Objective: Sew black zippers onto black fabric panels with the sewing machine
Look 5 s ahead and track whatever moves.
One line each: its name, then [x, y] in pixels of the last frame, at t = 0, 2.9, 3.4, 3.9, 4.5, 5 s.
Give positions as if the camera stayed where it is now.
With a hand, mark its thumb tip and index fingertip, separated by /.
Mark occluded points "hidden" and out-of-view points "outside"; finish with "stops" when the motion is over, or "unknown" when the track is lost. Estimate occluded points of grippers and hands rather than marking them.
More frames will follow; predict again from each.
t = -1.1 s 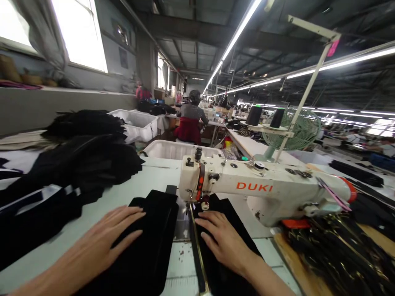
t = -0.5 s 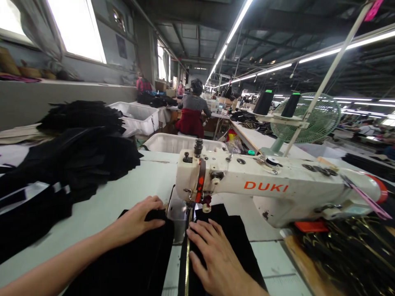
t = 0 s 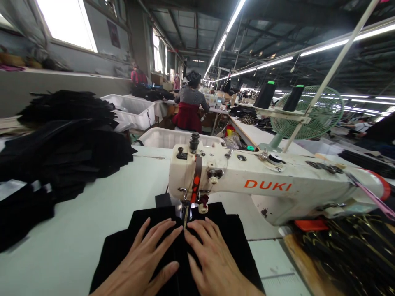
black fabric panel: [139, 255] hidden hidden hidden [141, 234] [147, 232]
black fabric panel: [223, 255] [222, 234] [221, 233] [222, 234] [221, 235] [219, 231]
black zipper with gold teeth: [185, 255] [185, 236] [184, 236] [183, 239] [183, 241] [184, 237]
right hand: [190, 253]/[180, 230] [183, 246]/[182, 234] [189, 242]/[183, 232] [190, 242]/[183, 230] [186, 238]/[183, 225] [192, 226]/[185, 214]

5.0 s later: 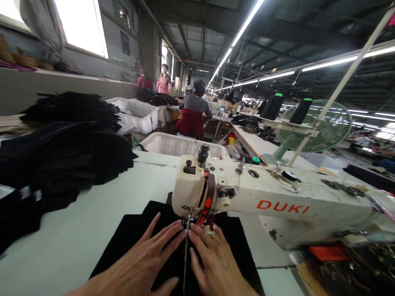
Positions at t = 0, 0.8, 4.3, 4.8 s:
black fabric panel: [142, 255] outside hidden [140, 233]
black fabric panel: [225, 257] outside hidden [224, 229]
black zipper with gold teeth: [185, 263] [186, 294] hidden [184, 233]
left hand: [166, 272]/[189, 233] [173, 280]/[187, 241] unknown

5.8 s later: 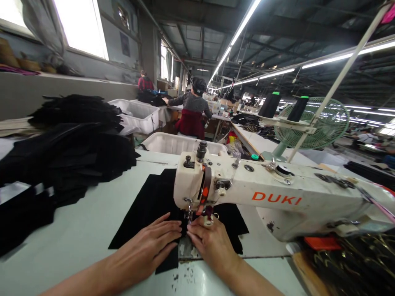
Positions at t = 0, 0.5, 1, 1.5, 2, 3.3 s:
black fabric panel: [151, 214] [150, 214] [151, 206] stops
left hand: [175, 244]/[186, 237] [171, 240]/[188, 235] [176, 232]/[188, 233] [177, 219]/[182, 221] [171, 230]/[191, 236] [172, 236]/[185, 238]
right hand: [189, 232]/[185, 232] [189, 231]/[186, 231] [193, 223]/[188, 222] [190, 226]/[188, 223] [189, 224]/[188, 225] [199, 229]/[190, 227]

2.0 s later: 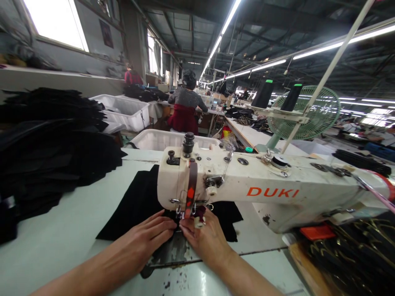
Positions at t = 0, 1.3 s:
right hand: [181, 225]/[180, 226] [192, 229]/[182, 229]

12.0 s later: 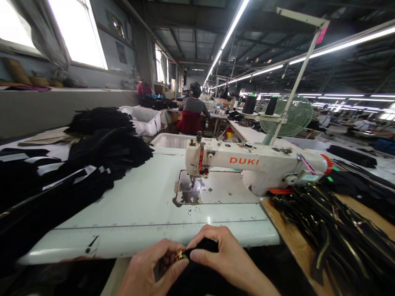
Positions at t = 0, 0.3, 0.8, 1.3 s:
black fabric panel: [179, 281] [178, 286] [121, 292] [114, 294]
black fabric panel: [205, 273] [204, 276] [168, 293] [160, 292]
black zipper with gold teeth: [183, 255] [183, 252] [135, 266] [132, 266]
left hand: [186, 255]/[184, 263] [182, 267]/[183, 242] [162, 257]/[170, 255] [156, 260]/[164, 262]
right hand: [189, 255]/[185, 252] [192, 250]/[191, 250] [193, 243]/[190, 238] [177, 259]/[173, 254]

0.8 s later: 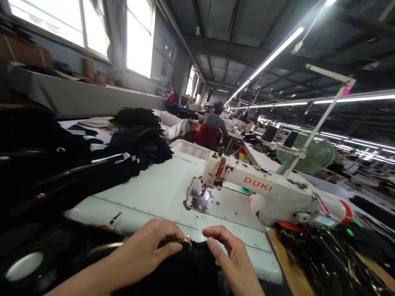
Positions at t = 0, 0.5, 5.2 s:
black fabric panel: [179, 275] [171, 274] hidden
right hand: [207, 239]/[201, 236] [187, 251]/[186, 245] outside

